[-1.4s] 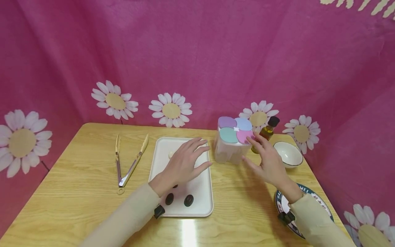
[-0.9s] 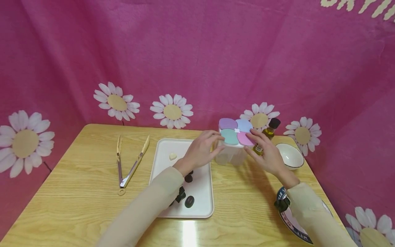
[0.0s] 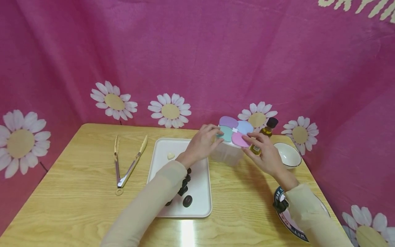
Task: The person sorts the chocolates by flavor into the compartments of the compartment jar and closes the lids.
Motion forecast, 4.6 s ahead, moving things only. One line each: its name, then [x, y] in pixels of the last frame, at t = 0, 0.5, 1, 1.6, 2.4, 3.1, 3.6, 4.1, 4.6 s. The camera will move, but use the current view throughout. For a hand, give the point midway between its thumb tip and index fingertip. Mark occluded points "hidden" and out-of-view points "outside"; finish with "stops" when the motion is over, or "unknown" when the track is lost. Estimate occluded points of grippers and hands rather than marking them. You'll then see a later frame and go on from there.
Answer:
left hand: [225, 137] [221, 133] [230, 143] [232, 144] [233, 138] [232, 130] [227, 132] [188, 143] [141, 155]
right hand: [244, 142] [240, 146] [239, 145] [239, 144] [242, 139] [246, 131] stops

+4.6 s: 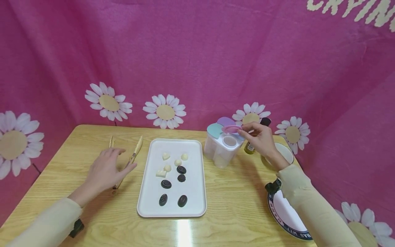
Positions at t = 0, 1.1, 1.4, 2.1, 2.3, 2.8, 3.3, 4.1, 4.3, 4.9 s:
metal tongs with yellow tips: [122, 161] [123, 161] [123, 161] [116, 157] [115, 157] [114, 153] [123, 161] [129, 199] [129, 202] [133, 202]
left hand: [136, 155] [128, 166] [127, 166] [118, 166] [117, 164] [115, 158] [120, 167] [126, 199] [127, 202] [129, 203]

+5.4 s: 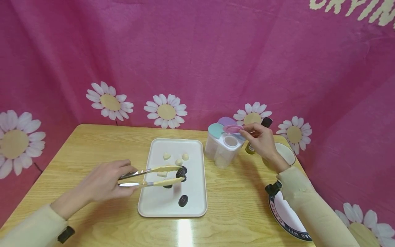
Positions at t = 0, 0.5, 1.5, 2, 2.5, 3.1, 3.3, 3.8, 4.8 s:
metal tongs with yellow tips: [146, 177] [175, 153] [203, 141] [186, 148] [158, 174] [152, 196] [153, 199] [153, 200] [171, 152]
oval dark chocolate: [180, 174] [208, 149] [221, 162] stops
oval dark chocolate: [183, 200] [183, 200] [183, 200] [183, 200] [183, 200] [183, 200] [183, 200] [184, 200] [203, 148]
left hand: [142, 180] [173, 157] [199, 142] [181, 150] [154, 174] [150, 197] [151, 198] [150, 200] [168, 155]

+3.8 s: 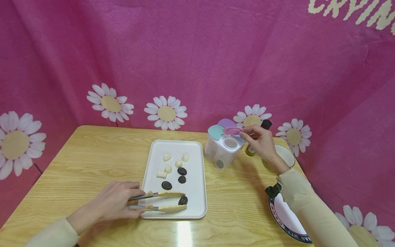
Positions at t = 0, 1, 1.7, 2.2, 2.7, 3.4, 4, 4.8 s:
metal tongs with yellow tips: [153, 201] [171, 153] [203, 142] [203, 142] [178, 152] [140, 184] [138, 189] [140, 191]
oval dark chocolate: [183, 201] [203, 149] [231, 140] hidden hidden hidden hidden hidden
left hand: [150, 201] [168, 157] [197, 144] [197, 144] [173, 155] [137, 185] [135, 191] [137, 191]

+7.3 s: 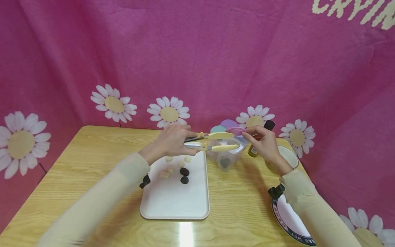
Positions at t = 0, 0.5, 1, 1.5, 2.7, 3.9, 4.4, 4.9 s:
metal tongs with yellow tips: [206, 142] [182, 151] [161, 174] [157, 182] [161, 183] [190, 146] [206, 142] [206, 142]
round dark chocolate: [185, 180] [185, 180] [185, 180] [185, 180] [188, 182] [219, 142] [232, 139] [231, 142]
left hand: [200, 143] [179, 154] [158, 175] [154, 183] [159, 183] [186, 149] [199, 144] [201, 143]

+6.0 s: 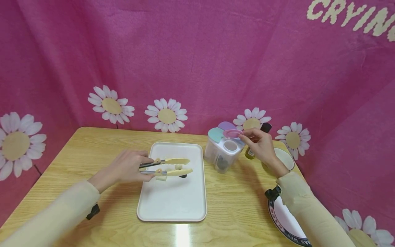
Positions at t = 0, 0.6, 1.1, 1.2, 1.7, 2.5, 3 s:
metal tongs with yellow tips: [162, 167] [157, 174] [157, 175] [158, 177] [160, 178] [165, 174] [180, 157]
oval dark chocolate: [183, 176] [183, 176] [183, 175] [184, 176] [186, 179] [192, 173] [209, 155]
left hand: [159, 167] [154, 174] [155, 175] [155, 176] [157, 178] [162, 175] [176, 159]

